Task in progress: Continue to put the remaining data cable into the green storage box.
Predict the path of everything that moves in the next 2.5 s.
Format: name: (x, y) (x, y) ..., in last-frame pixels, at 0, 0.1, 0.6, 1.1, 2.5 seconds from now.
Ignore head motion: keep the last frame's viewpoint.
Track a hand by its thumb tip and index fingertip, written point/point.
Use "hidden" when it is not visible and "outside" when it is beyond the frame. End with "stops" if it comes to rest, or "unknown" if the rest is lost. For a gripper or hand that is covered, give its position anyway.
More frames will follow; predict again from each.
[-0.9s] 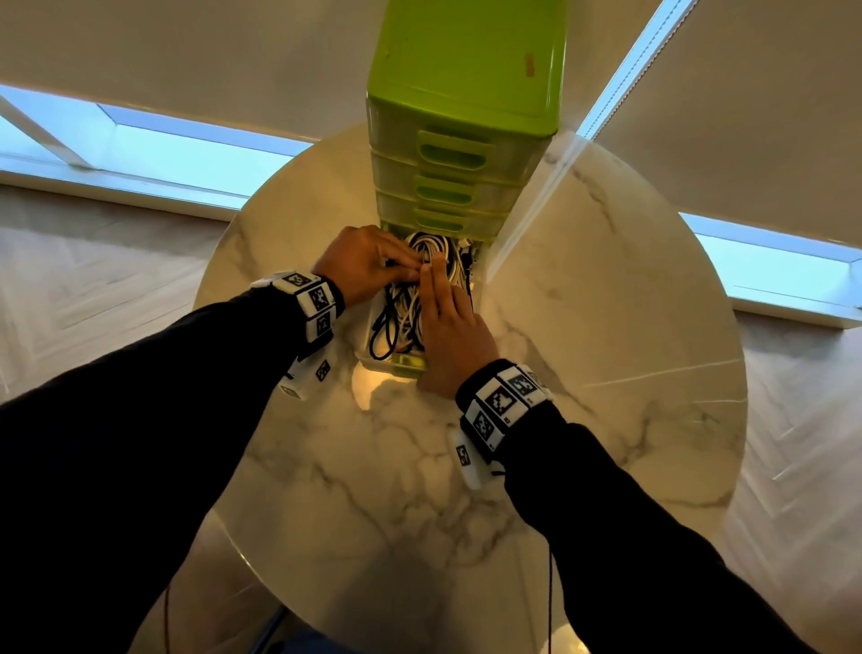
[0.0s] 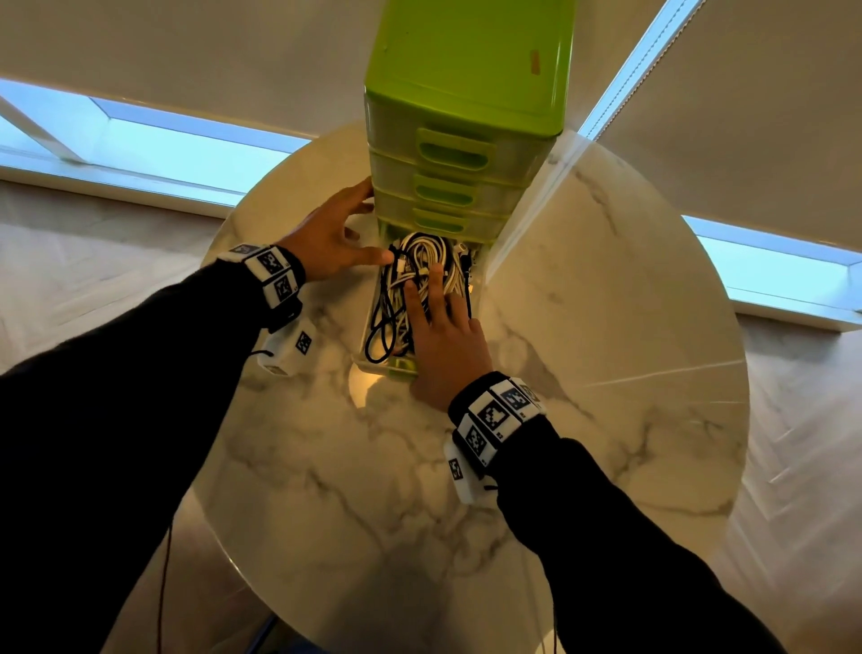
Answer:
green plastic drawer storage box: (458, 115) (458, 115) (458, 115) (458, 115) (464, 148)
translucent drawer with green handle: (415, 310) (415, 309) (427, 282) (432, 268) (439, 244)
coiled white data cable: (427, 267) (428, 265) (435, 259) (442, 255) hidden
left hand: (394, 253)/(383, 180) (397, 249)/(386, 176) (400, 217)/(383, 186) (394, 216)/(383, 185) (406, 227)/(384, 184)
right hand: (403, 376)/(414, 282) (401, 370)/(413, 278) (422, 325)/(425, 252) (461, 300)/(456, 278) (479, 243)/(503, 220)

